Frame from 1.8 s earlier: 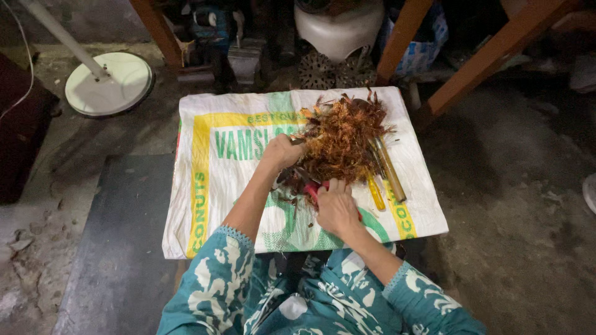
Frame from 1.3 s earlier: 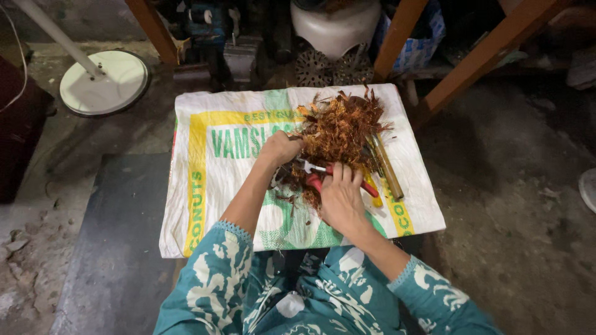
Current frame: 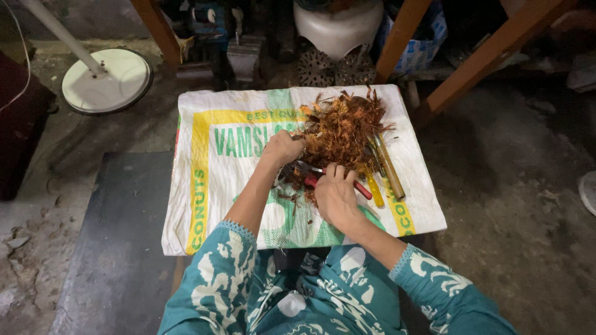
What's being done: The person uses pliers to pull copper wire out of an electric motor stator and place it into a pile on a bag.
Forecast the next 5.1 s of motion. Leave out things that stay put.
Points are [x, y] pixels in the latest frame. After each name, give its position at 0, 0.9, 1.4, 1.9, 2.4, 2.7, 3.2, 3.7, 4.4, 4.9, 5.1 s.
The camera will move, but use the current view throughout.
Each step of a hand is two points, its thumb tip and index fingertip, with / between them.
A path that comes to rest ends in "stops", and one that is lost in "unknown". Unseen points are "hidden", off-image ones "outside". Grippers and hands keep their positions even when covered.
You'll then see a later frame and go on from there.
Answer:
red-handled pliers: [326, 179] [293, 189] [325, 182] [325, 176] [314, 185] [316, 182] [330, 167] [321, 161] [329, 187] [338, 161] [333, 164]
right hand: [323, 193]/[329, 186] [303, 200]/[304, 194] [324, 204]/[328, 186] [321, 196]/[327, 184] [322, 197]/[327, 189] [322, 198]/[329, 188] [328, 180]/[333, 170] [320, 177]/[324, 165] [339, 200]/[341, 193] [348, 176]/[351, 165] [335, 180]/[338, 171]

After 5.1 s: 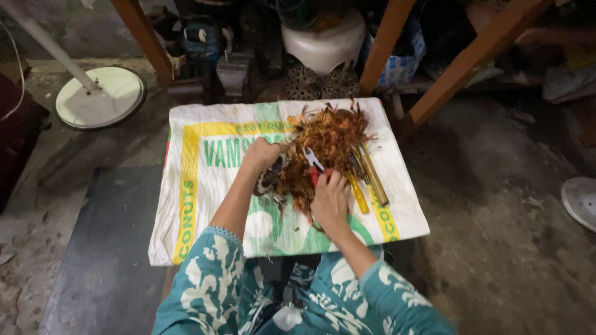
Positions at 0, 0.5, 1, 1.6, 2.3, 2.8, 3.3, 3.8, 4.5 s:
bundle of copper wire: [297, 183] [297, 183] [297, 183] [297, 183] [297, 183] [297, 183] [291, 171] [289, 179] [291, 181]
left hand: [288, 147]/[269, 151] [289, 155]/[283, 146] [282, 148]/[276, 147] [285, 143]/[285, 149] [273, 148]/[279, 152] [272, 150]/[275, 153] stops
right hand: [322, 189]/[325, 181] [321, 190]/[323, 180] [320, 190]/[323, 180] [322, 193]/[325, 181] [319, 193]/[325, 177] [318, 195]/[323, 178] [299, 154]/[304, 138] [286, 155]/[293, 137] [287, 156]/[294, 144]

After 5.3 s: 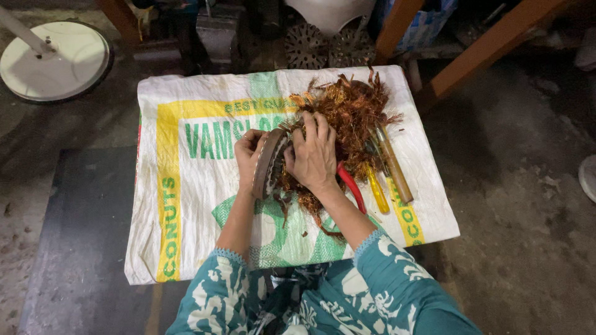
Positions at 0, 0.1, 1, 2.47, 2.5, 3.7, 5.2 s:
left hand: [267, 133]/[271, 138] [267, 134]/[270, 138] [267, 134]/[269, 138] [268, 174]/[249, 164] [266, 174]/[248, 164] [260, 165]/[244, 168] [257, 165]/[244, 167]
right hand: [291, 149]/[298, 137] [291, 150]/[298, 136] [290, 149]/[298, 136] [284, 206]/[281, 185] [284, 205]/[281, 187] [292, 191]/[303, 194] [321, 171]/[321, 161]

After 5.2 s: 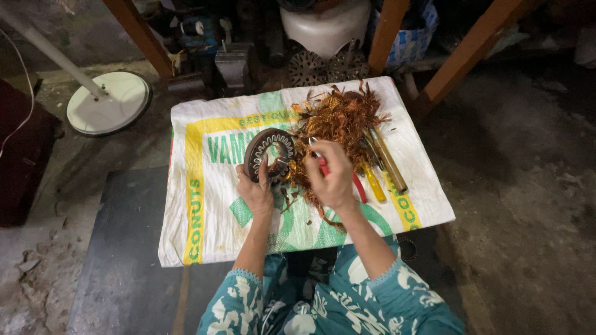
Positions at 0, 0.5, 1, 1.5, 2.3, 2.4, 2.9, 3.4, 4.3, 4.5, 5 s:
bundle of copper wire: [297, 171] [297, 166] [295, 168] [298, 165] [299, 169] [300, 168] [304, 161] [297, 168] [296, 170] [296, 172] [295, 176]
left hand: [263, 160]/[253, 165] [262, 159]/[253, 163] [264, 161]/[254, 167] [265, 160]/[254, 166] [273, 168]/[253, 164] [274, 167]/[255, 166] [278, 170]/[258, 166] [279, 170]/[262, 168] [281, 171]/[269, 175] [281, 175]/[269, 172] [287, 191]/[275, 163]
right hand: [311, 157]/[312, 150] [287, 185]/[283, 176] [287, 183]/[287, 177] [297, 171]/[299, 168] [296, 174]/[310, 149] [296, 173]/[310, 151] [298, 165]/[308, 146] [297, 176]/[303, 164] [294, 182]/[297, 165] stops

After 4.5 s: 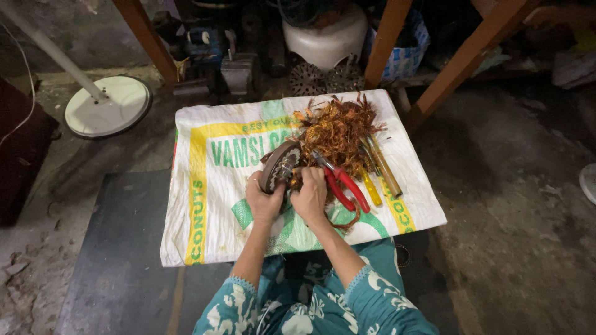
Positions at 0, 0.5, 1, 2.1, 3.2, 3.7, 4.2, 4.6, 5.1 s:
left hand: [282, 181]/[270, 178] [287, 197]/[276, 169] [278, 192]/[275, 176] [279, 192]/[276, 177] [280, 194]/[274, 176] [280, 193]/[275, 176] [281, 194]/[276, 179] [284, 198]/[280, 171] [288, 199]/[276, 152]

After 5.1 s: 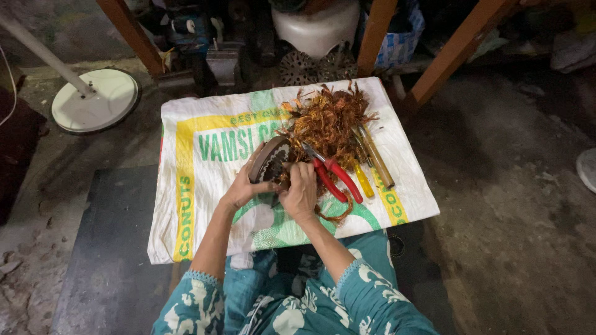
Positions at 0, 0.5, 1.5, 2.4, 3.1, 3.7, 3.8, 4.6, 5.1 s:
bundle of copper wire: [285, 175] [284, 175] [281, 176] [284, 177] [284, 176] [288, 162] stops
left hand: [276, 191]/[264, 144] [268, 180]/[268, 145] [265, 181]/[264, 149] [273, 178]/[253, 161] [273, 180]/[261, 167] [271, 172]/[235, 161] [273, 172]/[231, 162] [259, 171]/[236, 157] [262, 173]/[241, 159]
right hand: [283, 185]/[288, 167] [285, 185]/[289, 169] [285, 185]/[289, 172] [282, 183]/[287, 168] [283, 182]/[287, 167] [284, 196]/[288, 178] [275, 210]/[277, 192] [282, 197]/[283, 170] [285, 195]/[284, 170]

